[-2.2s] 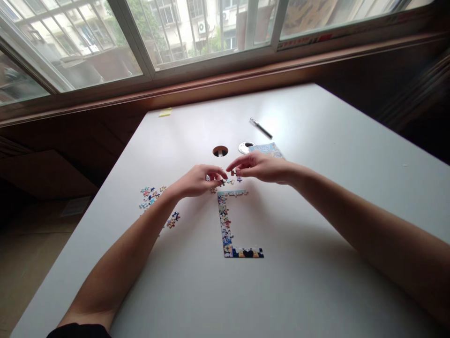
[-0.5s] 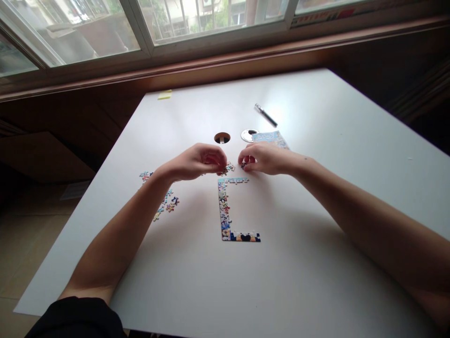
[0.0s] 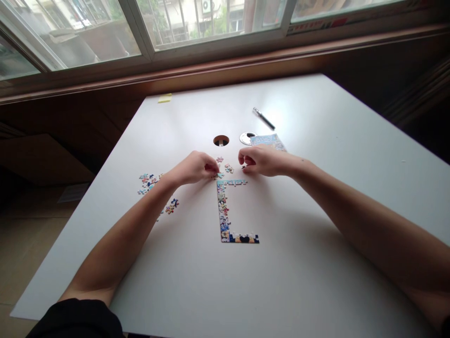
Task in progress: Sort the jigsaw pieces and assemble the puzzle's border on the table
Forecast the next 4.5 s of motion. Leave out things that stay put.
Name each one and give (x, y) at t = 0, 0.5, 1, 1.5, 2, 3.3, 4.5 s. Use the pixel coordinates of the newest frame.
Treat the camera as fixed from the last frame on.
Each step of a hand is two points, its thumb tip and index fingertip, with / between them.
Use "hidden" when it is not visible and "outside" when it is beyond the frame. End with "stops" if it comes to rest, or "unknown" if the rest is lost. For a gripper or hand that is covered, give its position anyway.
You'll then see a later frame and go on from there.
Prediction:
dark blue and pink corner jigsaw piece: (244, 168) (259, 190) (267, 236) (265, 233) (264, 235) (261, 238) (258, 241)
left hand: (215, 174)/(220, 175) (221, 179)/(222, 180) (244, 251)/(252, 250) (245, 250)/(255, 247) (245, 249)/(255, 245) stops
right hand: (245, 169)/(244, 167) (261, 188)/(257, 190) (272, 233)/(268, 236) (275, 234)/(266, 235) (275, 238)/(265, 236) (273, 243)/(264, 244) (271, 244)/(258, 242)

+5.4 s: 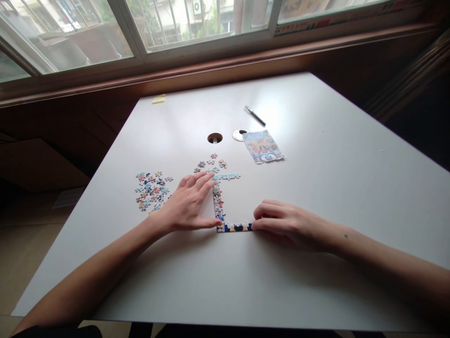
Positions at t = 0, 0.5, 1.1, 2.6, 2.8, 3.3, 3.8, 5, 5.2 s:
pinkish multicolored jigsaw piece: (223, 162) (223, 162) (223, 162) (223, 162) (223, 162) (232, 157) stops
left hand: (221, 225)/(219, 183) (224, 227)/(223, 190) (222, 222)/(221, 195) (220, 205)/(217, 205) (220, 204)/(216, 205) (220, 204)/(216, 207) (205, 182)/(204, 184) (195, 166)/(196, 166) (197, 172)/(197, 171)
right hand: (263, 231)/(257, 233) (262, 229)/(256, 232) (263, 230)/(257, 233) (235, 161)/(232, 162) (224, 162)/(219, 160) (232, 156)/(230, 156) (233, 159)/(231, 159) stops

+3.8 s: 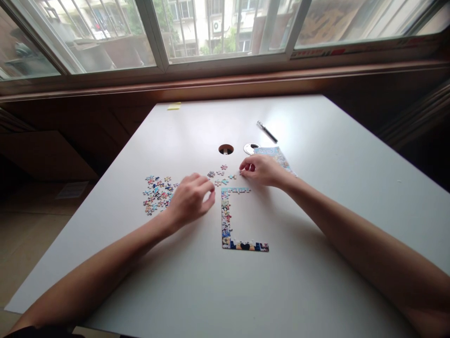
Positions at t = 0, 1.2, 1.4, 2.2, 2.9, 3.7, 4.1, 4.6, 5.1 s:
left hand: (214, 193)/(213, 195) (205, 176)/(206, 176) (206, 181)/(206, 180) (203, 184)/(203, 182) (203, 184)/(204, 182) (208, 183)/(209, 184) (206, 184)/(208, 183) (205, 182)/(208, 181) (203, 181)/(208, 180)

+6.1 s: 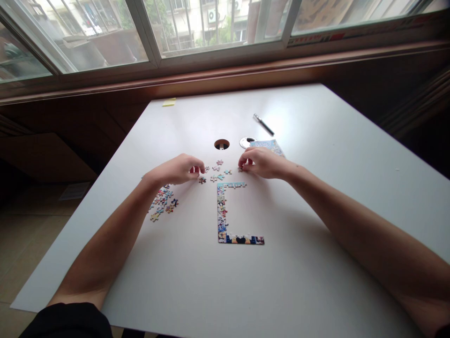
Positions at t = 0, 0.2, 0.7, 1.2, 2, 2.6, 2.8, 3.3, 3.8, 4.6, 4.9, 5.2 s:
left hand: (198, 176)/(204, 176) (199, 176)/(204, 176) (199, 175)/(204, 175) (199, 175)/(204, 176) (198, 175)/(204, 175) (199, 176)/(204, 176) (198, 176)/(203, 176) (198, 173)/(203, 173) (197, 172)/(200, 173) (197, 171)/(201, 172) (198, 170)/(202, 173) (217, 174)/(219, 175)

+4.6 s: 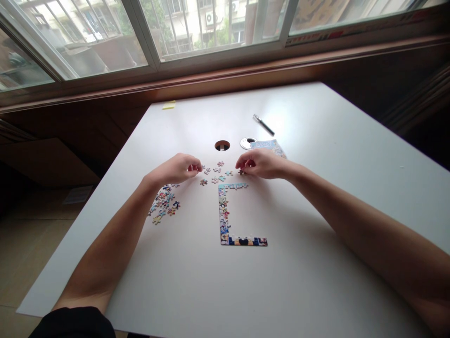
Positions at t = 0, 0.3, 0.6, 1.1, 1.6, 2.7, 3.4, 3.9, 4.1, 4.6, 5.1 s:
light blue edge jigsaw piece: (222, 178) (222, 178) (222, 178) (221, 176) (229, 169) (253, 184) stops
left hand: (198, 173)/(202, 174) (199, 172)/(203, 174) (218, 175)/(220, 177) (221, 177)/(224, 178) (228, 169)/(229, 164) (237, 191)/(246, 191) (236, 194)/(246, 192) stops
right hand: (245, 171)/(237, 171) (245, 169)/(238, 170) (245, 169)/(237, 170) (242, 170)/(235, 170) (235, 172)/(233, 167) (258, 186)/(255, 185) (255, 186)/(253, 186) (255, 186)/(253, 188) stops

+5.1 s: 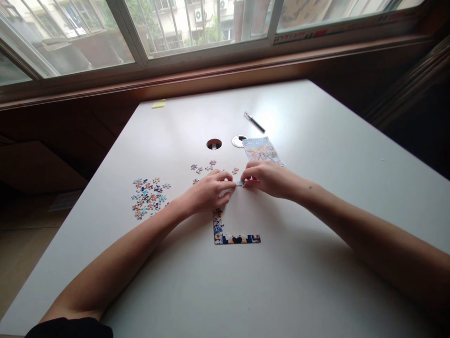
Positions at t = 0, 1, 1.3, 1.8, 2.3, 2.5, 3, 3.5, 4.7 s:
left hand: (229, 193)/(240, 191) (214, 180)/(220, 182) (211, 184)/(215, 187) (212, 185)/(215, 190) (211, 186)/(212, 187) (219, 211)/(219, 188) (224, 243)/(222, 188) (223, 242)/(222, 190) (223, 240)/(222, 192)
right hand: (246, 183)/(242, 185) (246, 184)/(244, 185) (246, 183)/(245, 185) (245, 182)/(244, 184) (245, 183)/(244, 184) (246, 183)/(244, 185) (245, 183)/(243, 185) (245, 183)/(243, 185) (237, 192)/(225, 188)

